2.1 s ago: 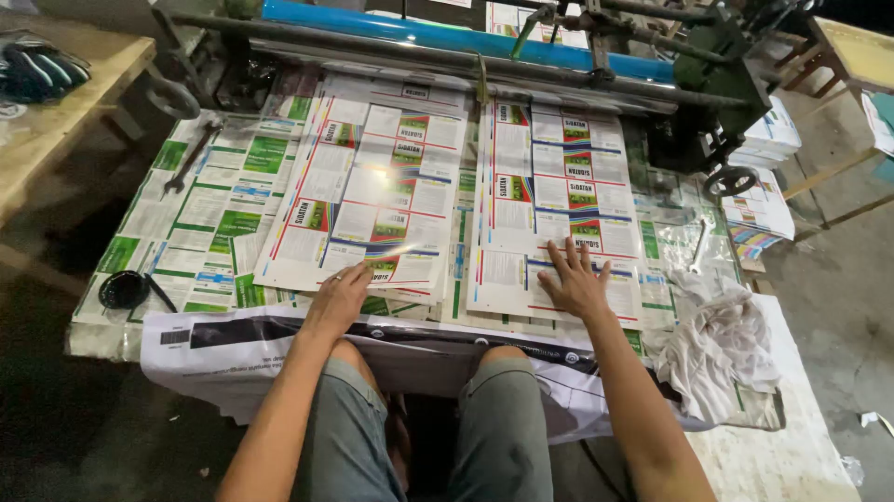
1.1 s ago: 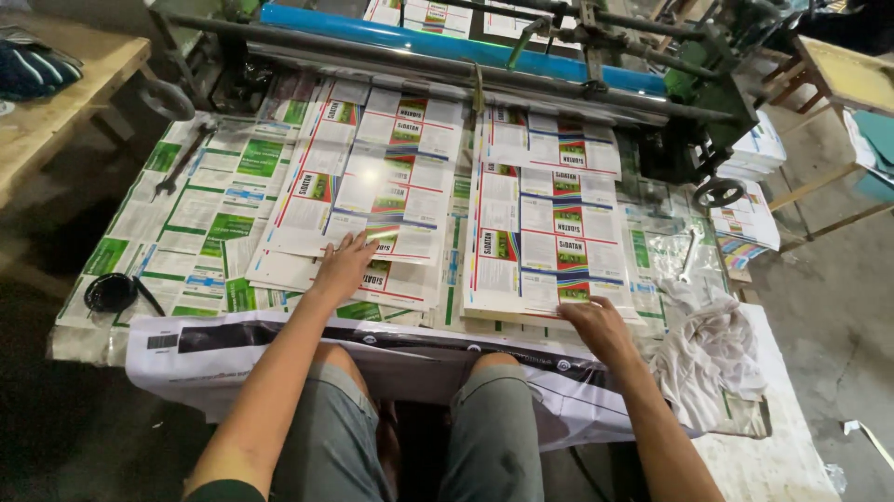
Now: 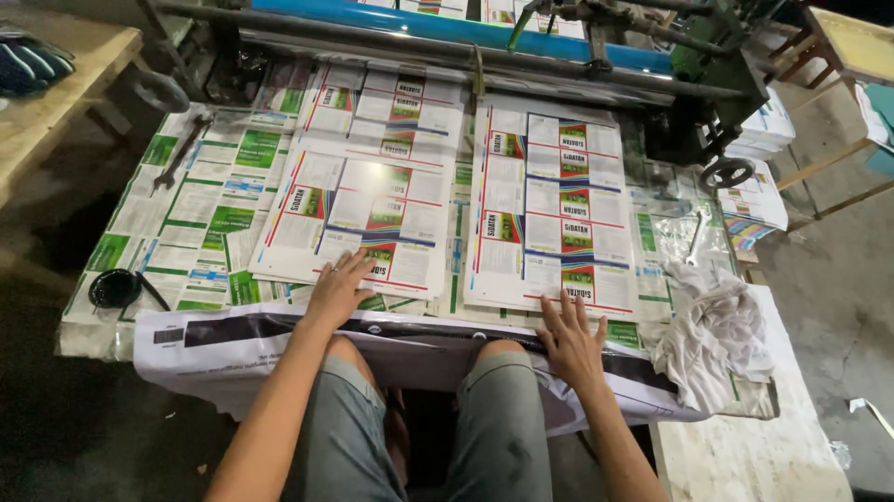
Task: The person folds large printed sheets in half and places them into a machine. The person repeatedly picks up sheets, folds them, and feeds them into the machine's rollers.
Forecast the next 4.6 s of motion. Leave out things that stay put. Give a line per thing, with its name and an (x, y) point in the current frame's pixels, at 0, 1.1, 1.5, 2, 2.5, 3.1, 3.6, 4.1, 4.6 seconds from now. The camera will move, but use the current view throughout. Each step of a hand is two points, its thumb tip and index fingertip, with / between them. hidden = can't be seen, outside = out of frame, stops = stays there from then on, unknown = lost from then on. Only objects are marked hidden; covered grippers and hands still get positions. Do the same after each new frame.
printed label sheet: (363, 220) (369, 188) (351, 188) (374, 172) (373, 153) (342, 145) (312, 136) stops
printed label sheet: (552, 202) (554, 174) (553, 137) (553, 137) hidden hidden hidden hidden hidden
printed label sheet: hidden (557, 260) (557, 260) (557, 260) (557, 260) (504, 195) (469, 198) (508, 226) (540, 208)
left hand: (373, 296)/(373, 261) (360, 288)/(361, 282) (345, 254)/(342, 246) (364, 269)/(375, 257) (370, 247)/(383, 235) (387, 258)/(376, 227) (382, 262)/(365, 229) (377, 302)/(372, 267) (372, 300)/(372, 272)
right hand: (539, 330)/(545, 297) (541, 276)/(551, 240) (542, 290)/(556, 255) (545, 315)/(543, 280) (567, 319)/(555, 302) (558, 300)/(566, 299) (576, 262)/(572, 256) (553, 328)/(555, 302) (538, 293)/(550, 259)

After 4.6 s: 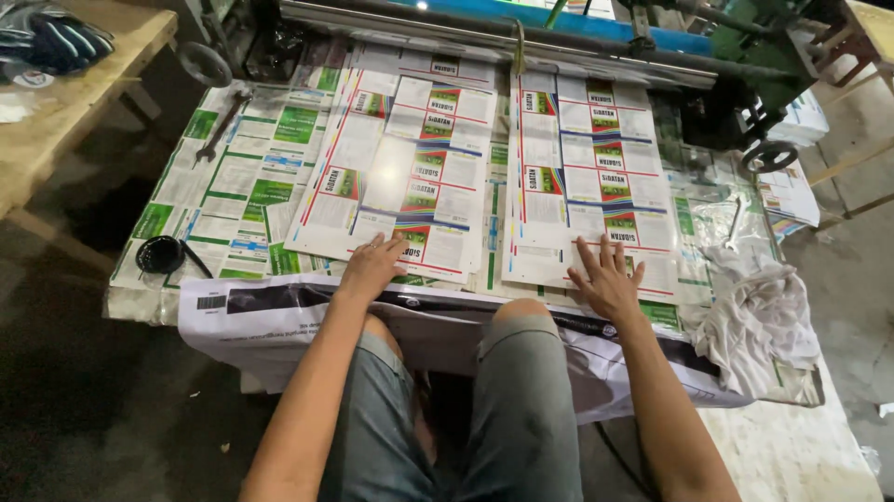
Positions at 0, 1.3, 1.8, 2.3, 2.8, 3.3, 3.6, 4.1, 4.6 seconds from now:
printed label sheet: (402, 174) (409, 182) (419, 162) (425, 120) (424, 94) (424, 94) hidden hidden hidden
printed label sheet: (587, 174) (587, 123) hidden hidden hidden hidden hidden hidden hidden
printed label sheet: hidden (582, 199) (582, 199) (582, 199) (582, 199) (589, 183) (589, 184) (588, 188) (589, 181)
left hand: (404, 273)/(405, 245) (395, 253)/(395, 243) (407, 246)/(407, 235) (418, 207)/(416, 197) (431, 254)/(426, 230) (422, 292)/(417, 261) (423, 294)/(420, 259) (416, 285)/(417, 253) (414, 281)/(414, 254)
right hand: (568, 271)/(580, 238) (571, 305)/(585, 269) (575, 302)/(586, 269) (579, 297)/(586, 267) (589, 291)/(584, 266) (593, 285)/(611, 278) (606, 282)/(609, 278) (602, 292)/(595, 286) (573, 276)/(583, 245)

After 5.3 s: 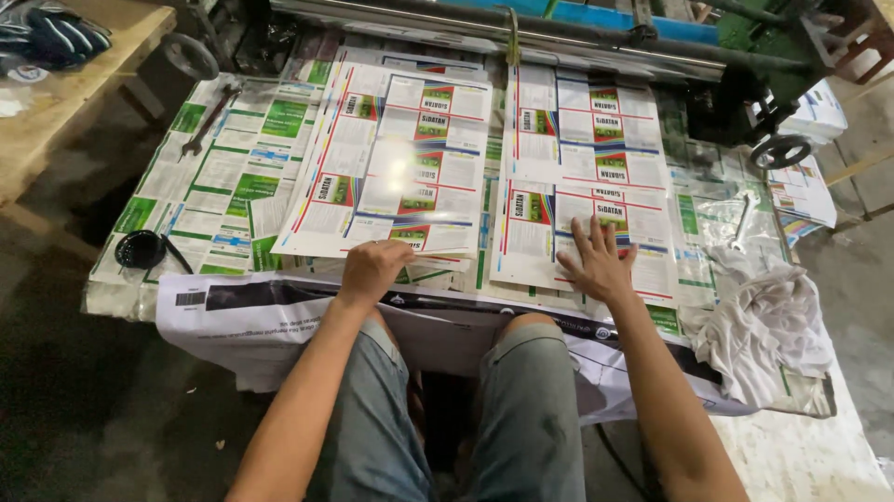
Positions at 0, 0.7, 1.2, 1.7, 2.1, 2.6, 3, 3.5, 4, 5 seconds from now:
printed label sheet: (584, 128) (587, 97) hidden hidden hidden hidden hidden hidden hidden hidden
bunch of printed label sheets: (584, 240) (584, 240) (584, 240) (578, 152) (583, 145) (591, 166) (588, 174) (580, 194) (466, 195) (379, 170)
left hand: (412, 257)/(408, 255) (406, 244)/(404, 242) (413, 221)/(408, 210) (418, 192)/(415, 184) (449, 233)/(441, 208) (510, 224)/(497, 241) (510, 223)/(504, 225) (501, 209)/(497, 193) (358, 227)/(361, 209) (369, 297)/(371, 240)
right hand: (558, 258)/(575, 220) (567, 292)/(580, 258) (576, 293)/(576, 265) (602, 279)/(600, 277) (598, 254)/(603, 247) (646, 249)/(674, 251) (653, 244)/(665, 257) (650, 267)/(642, 280) (525, 270)/(533, 261) (575, 287)/(582, 243)

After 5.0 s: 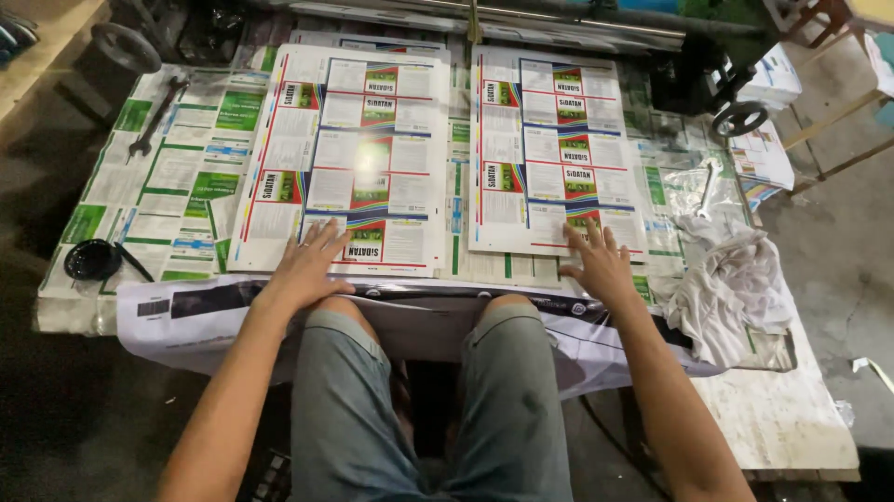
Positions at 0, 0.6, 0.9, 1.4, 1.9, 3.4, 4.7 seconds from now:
bunch of printed label sheets: (349, 160) (351, 156) (340, 158) (342, 132) (356, 103) hidden hidden
printed label sheet: (553, 151) (587, 184) (592, 183) (573, 160) (560, 121) (560, 97) hidden
printed label sheet: hidden hidden hidden hidden hidden (553, 223) (544, 170)
left hand: (349, 292)/(347, 233) (333, 258)/(333, 253) (329, 259)/(336, 249) (340, 225)/(359, 210) (356, 184)/(370, 164) (386, 274)/(376, 233) (486, 235)/(468, 229)
right hand: (557, 268)/(562, 224) (597, 247)/(591, 248) (590, 252)/(589, 239) (583, 260)/(581, 250) (585, 266)/(576, 239) (581, 206)/(571, 187) (514, 116)/(523, 104)

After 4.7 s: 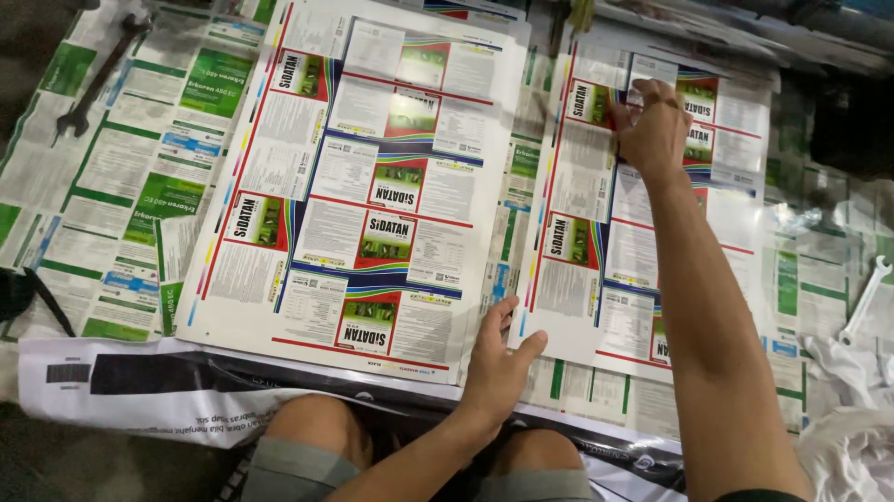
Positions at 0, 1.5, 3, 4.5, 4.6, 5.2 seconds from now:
printed label sheet: (645, 209) (642, 212) (667, 274) (711, 310) (712, 312) (710, 296)
printed label sheet: (363, 195) (363, 195) (320, 244) (320, 319) (328, 306) (350, 174)
left hand: (542, 335)/(516, 300) (538, 334)/(512, 299) (290, 343)/(300, 336) (305, 336)/(324, 312) (310, 325)/(333, 303) (338, 220)/(365, 201)
right hand: (616, 104)/(635, 85) (610, 79)/(649, 47) (669, 393)/(657, 374) (664, 398)/(671, 388) (665, 401)/(673, 384) (652, 392)/(661, 369)

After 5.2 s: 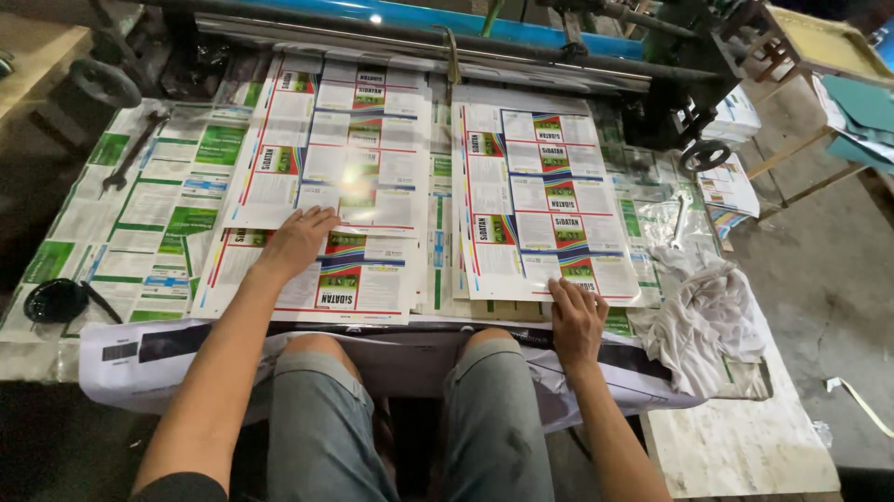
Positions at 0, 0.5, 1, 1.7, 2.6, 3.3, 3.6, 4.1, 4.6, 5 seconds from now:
printed label sheet: (542, 198) (535, 204) (533, 180) (535, 140) (530, 105) hidden hidden hidden hidden hidden
printed label sheet: (335, 146) (334, 119) (334, 119) hidden hidden hidden hidden hidden hidden hidden
printed label sheet: (314, 276) (314, 276) (314, 276) (320, 199) (331, 172) (328, 135) (306, 101) (306, 101) hidden hidden
printed label sheet: hidden hidden hidden (543, 251) (537, 207) (533, 183) (533, 185) (523, 168) (524, 153) (525, 134)
printed label sheet: hidden hidden hidden hidden (287, 280) (287, 280) (287, 280) (222, 251) (261, 223) (298, 217)
left hand: (319, 233)/(337, 219) (347, 295)/(342, 250) (316, 321)/(320, 277) (305, 313)/(311, 295) (322, 248)/(333, 234) (338, 230)/(345, 208) (321, 322)/(318, 272) (296, 328)/(297, 308) (287, 309)/(298, 288) (290, 308)/(304, 286)
right hand: (555, 303)/(553, 280) (564, 285)/(560, 268) (540, 269)/(536, 252) (538, 234)/(536, 210) (550, 293)/(546, 285) (558, 272)/(550, 254) (555, 286)/(542, 265) (543, 261)/(535, 243) (542, 230)/(531, 210) (535, 296)/(537, 267)

